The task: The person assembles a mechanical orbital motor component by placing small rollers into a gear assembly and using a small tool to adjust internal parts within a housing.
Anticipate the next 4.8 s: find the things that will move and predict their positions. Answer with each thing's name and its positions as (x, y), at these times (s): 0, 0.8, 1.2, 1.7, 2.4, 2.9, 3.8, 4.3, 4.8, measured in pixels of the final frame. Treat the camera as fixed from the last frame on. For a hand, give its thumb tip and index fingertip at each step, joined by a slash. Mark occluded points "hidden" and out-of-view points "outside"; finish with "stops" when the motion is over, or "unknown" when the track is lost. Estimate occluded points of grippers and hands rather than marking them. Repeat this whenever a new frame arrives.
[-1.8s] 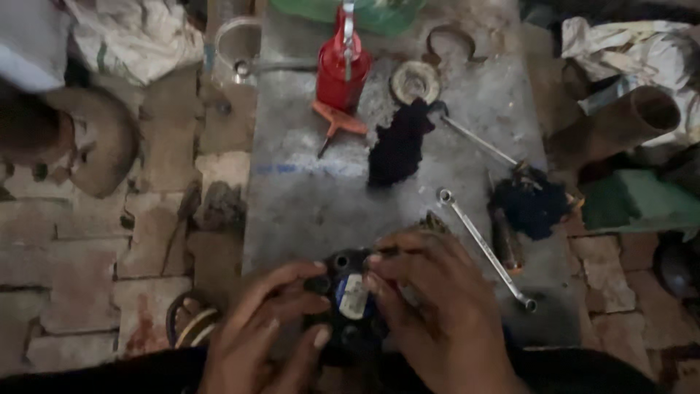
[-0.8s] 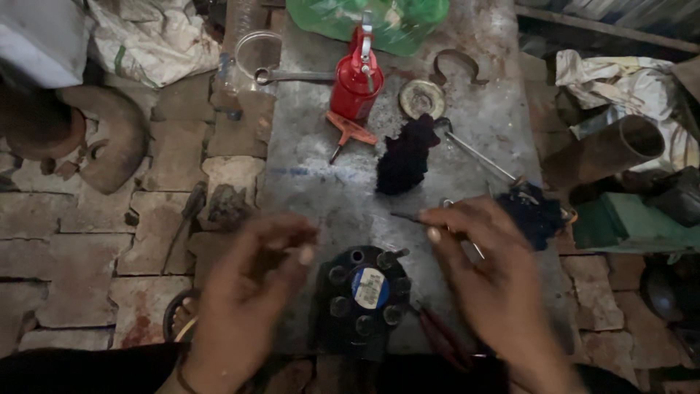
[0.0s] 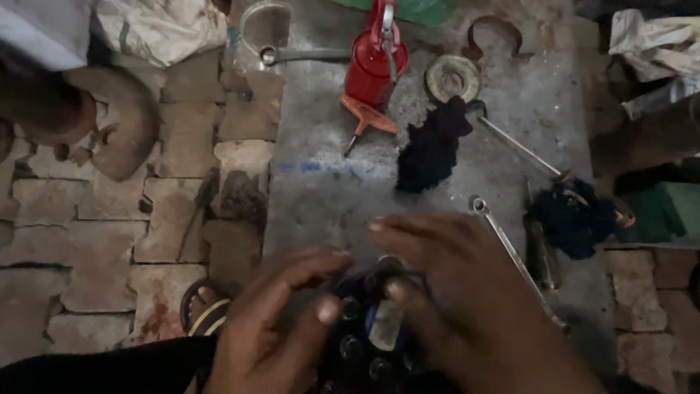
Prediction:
black orbital motor with blue and white label: (377, 334) (357, 325) (366, 320) (381, 331) stops
long dark steel bolt: hidden (348, 264) (350, 251) (369, 263) (377, 289) hidden hidden (374, 286) (374, 286)
left hand: (330, 295)/(339, 265) (308, 253)/(318, 241) (323, 253)/(323, 224) (350, 283)/(350, 219) (379, 319)/(347, 259) (381, 310)/(381, 294) (366, 309)/(380, 285) (378, 316)/(376, 276) (336, 284)/(358, 245)
right hand: (395, 299)/(376, 234) (345, 285)/(353, 251) (358, 255)/(349, 219) (376, 252)/(377, 233) (436, 316)/(423, 285) (444, 333)/(444, 284) (455, 330)/(449, 291) (452, 335)/(447, 294) (394, 327)/(382, 287)

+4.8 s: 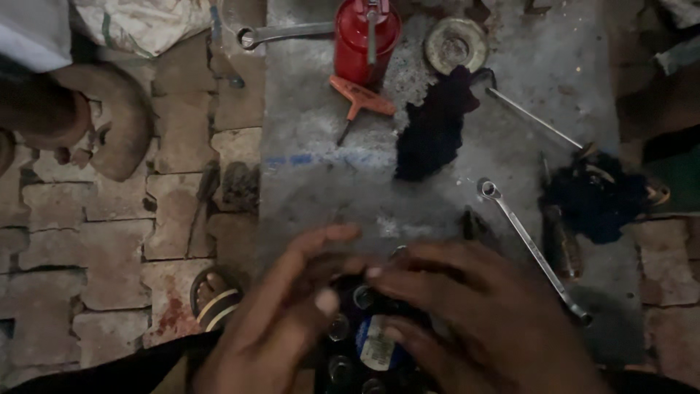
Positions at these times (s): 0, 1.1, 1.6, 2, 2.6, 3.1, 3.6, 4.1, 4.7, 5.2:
long dark steel bolt: hidden hidden hidden hidden hidden hidden hidden (429, 339) (408, 337) (412, 336)
left hand: (333, 287)/(357, 241) (332, 270)/(393, 272) (323, 255)/(390, 259) (333, 254)/(404, 274) (330, 262)/(399, 276) (330, 261)/(395, 276) (378, 303)/(389, 277) (365, 301)/(387, 262) (346, 303)/(361, 283) (344, 302)/(368, 283)
right hand: (397, 330)/(383, 287) (395, 318)/(396, 293) (379, 341)/(376, 302) (442, 320)/(431, 296) (416, 333)/(427, 301) (420, 328)/(428, 295) (448, 337)/(445, 288) (468, 370)/(445, 317) (432, 368)/(413, 325) (427, 363)/(408, 327)

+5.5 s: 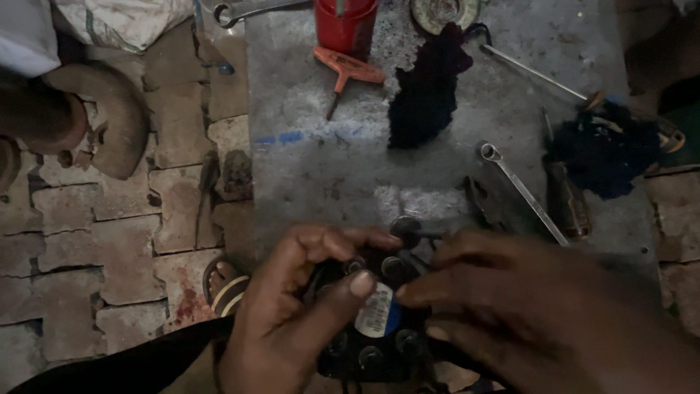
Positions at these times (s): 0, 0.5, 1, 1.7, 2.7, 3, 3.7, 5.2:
black orbital motor with blue and white label: (372, 321) (371, 319) (371, 319) (379, 317) (387, 321) (392, 316) (409, 305) (400, 310)
long dark steel bolt: (418, 308) (416, 304) (415, 306) (424, 301) hidden hidden hidden (523, 201)
left hand: (359, 272)/(363, 251) (345, 272)/(364, 247) (348, 275)/(351, 249) (347, 268)/(379, 249) (388, 257)/(411, 235) (380, 263)/(402, 225) (387, 242)/(412, 224) (394, 275)/(402, 231)
right hand: (431, 333)/(409, 298) (441, 333)/(424, 298) (429, 330)/(411, 298) (435, 317)/(411, 290) (382, 335)/(396, 296) (404, 325)/(406, 290) (444, 318)/(427, 283) (563, 197)/(542, 182)

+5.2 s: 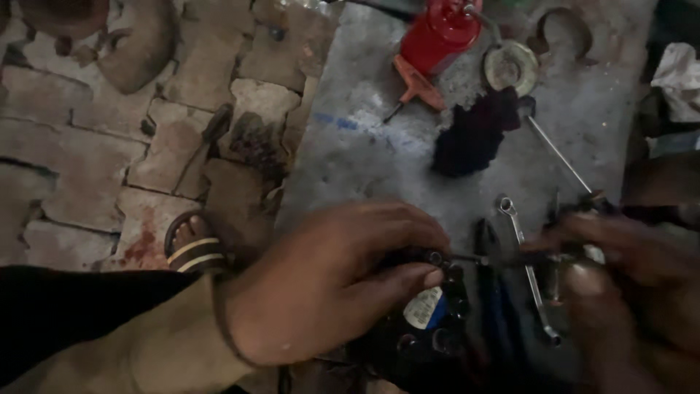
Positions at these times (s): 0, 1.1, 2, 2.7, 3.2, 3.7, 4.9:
long dark steel bolt: hidden (333, 163) hidden (370, 327) hidden hidden hidden
left hand: (441, 280)/(451, 246) (339, 183)/(339, 166) (346, 179)/(350, 172) (370, 333)/(370, 312) (431, 286)/(457, 264) outside/(475, 208) (362, 339)/(374, 259)
right hand: (563, 266)/(545, 248) (434, 271)/(426, 247) (445, 280)/(444, 258) (445, 298)/(442, 270) (412, 346)/(427, 296) (452, 352)/(468, 286) (396, 343)/(414, 302)

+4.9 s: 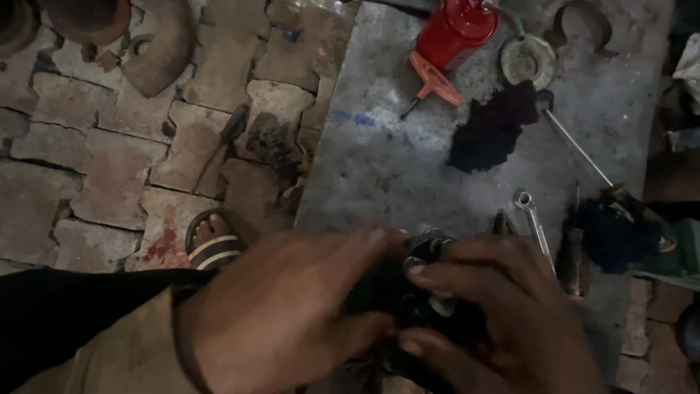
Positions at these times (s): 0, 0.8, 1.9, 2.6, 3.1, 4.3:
black orbital motor with blue and white label: (432, 306) (441, 292) (441, 294) (432, 304) (424, 306) (423, 304)
left hand: (383, 330)/(394, 252) (439, 361)/(448, 236) (443, 363)/(445, 233) (409, 346)/(402, 280) (410, 348)/(388, 294) (387, 329)/(401, 300)
right hand: (415, 335)/(433, 295) (440, 331)/(444, 295) (431, 327)/(459, 285) (436, 264)/(443, 246) (427, 267)/(424, 250) (423, 267)/(422, 250)

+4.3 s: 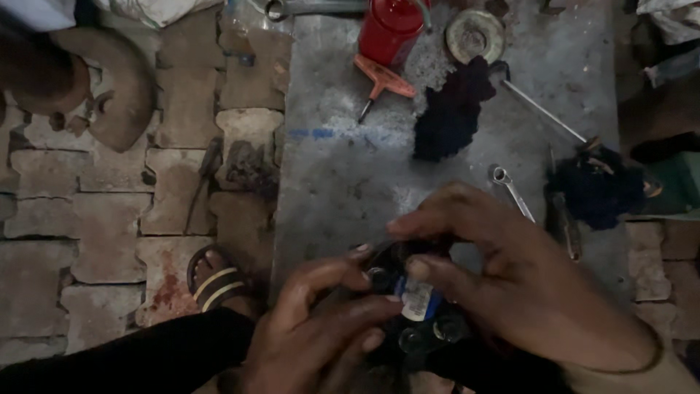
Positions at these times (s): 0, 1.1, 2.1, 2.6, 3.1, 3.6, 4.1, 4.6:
black orbital motor with blue and white label: (413, 303) (405, 306) (392, 308) (400, 306) (450, 279) (466, 269) (483, 238) (453, 234)
left hand: (385, 336)/(390, 305) (393, 346)/(362, 304) (367, 338)/(362, 309) (404, 370)/(371, 220) (444, 355)/(434, 220) (450, 348)/(457, 219) (489, 332)/(488, 223) (475, 319)/(495, 219)
right hand: (408, 266)/(404, 248) (399, 271)/(399, 252) (392, 274)/(386, 257) (396, 322)/(388, 285) (442, 298)/(464, 264) (483, 276)/(479, 250) (505, 236)/(516, 206) (463, 254)/(488, 239)

